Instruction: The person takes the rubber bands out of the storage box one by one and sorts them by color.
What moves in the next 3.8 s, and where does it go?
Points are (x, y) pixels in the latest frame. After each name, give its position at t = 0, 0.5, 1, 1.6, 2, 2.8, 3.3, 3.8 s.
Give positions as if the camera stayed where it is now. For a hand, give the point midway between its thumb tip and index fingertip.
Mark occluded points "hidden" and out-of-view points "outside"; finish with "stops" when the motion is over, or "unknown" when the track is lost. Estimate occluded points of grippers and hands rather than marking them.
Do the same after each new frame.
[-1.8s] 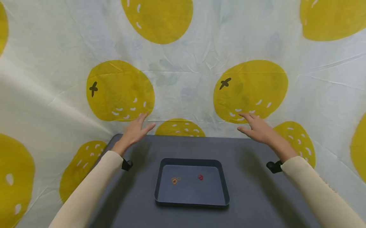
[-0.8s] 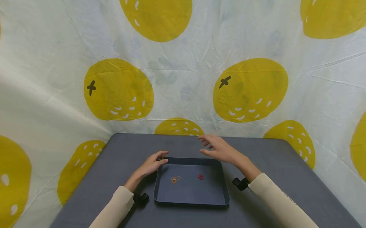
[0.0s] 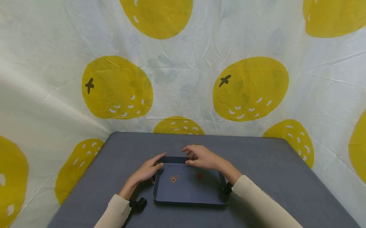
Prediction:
right hand: (186, 158) (178, 167) (176, 175) (176, 180) (177, 179) (179, 179) (181, 180) (184, 173)

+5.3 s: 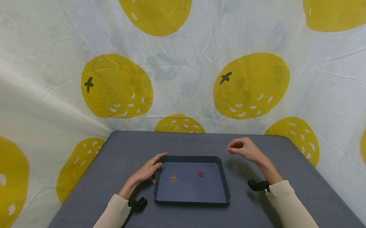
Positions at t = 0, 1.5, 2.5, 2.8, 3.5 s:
yellow rubber band: (227, 151) (241, 166) stops
right hand: (231, 151) (245, 165) (245, 165) (245, 165) (241, 159)

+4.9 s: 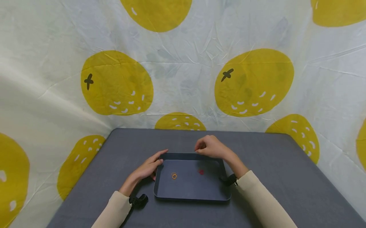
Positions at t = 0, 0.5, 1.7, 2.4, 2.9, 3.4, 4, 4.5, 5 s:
yellow rubber band: (174, 174) (174, 174) (174, 174) (174, 174) (176, 169) (186, 159) (207, 151) (227, 151) (243, 158)
right hand: (199, 153) (185, 162) (178, 175) (178, 174) (181, 169) (191, 160) (212, 152) (233, 153) (248, 159)

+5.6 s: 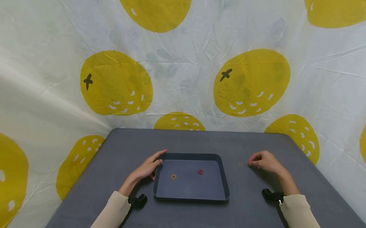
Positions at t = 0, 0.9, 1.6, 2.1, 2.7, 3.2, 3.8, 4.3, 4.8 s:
right hand: (254, 165) (253, 166) (255, 165) (255, 162) (248, 157) (225, 150) (197, 155) (180, 166) (177, 175)

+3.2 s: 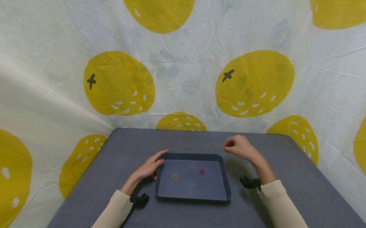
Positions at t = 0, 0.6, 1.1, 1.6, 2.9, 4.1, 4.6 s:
right hand: (227, 150) (199, 155) (182, 166) (179, 175) stops

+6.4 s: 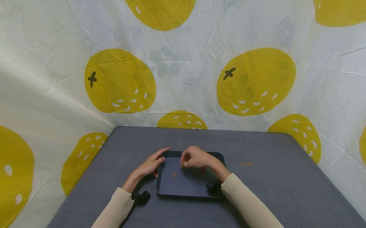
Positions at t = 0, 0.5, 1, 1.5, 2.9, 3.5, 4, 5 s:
yellow rubber band: (182, 167) (195, 157) (218, 150) (242, 152) (259, 164) stops
right hand: (186, 166) (201, 157) (224, 152) (247, 154) (265, 165) (263, 165) stops

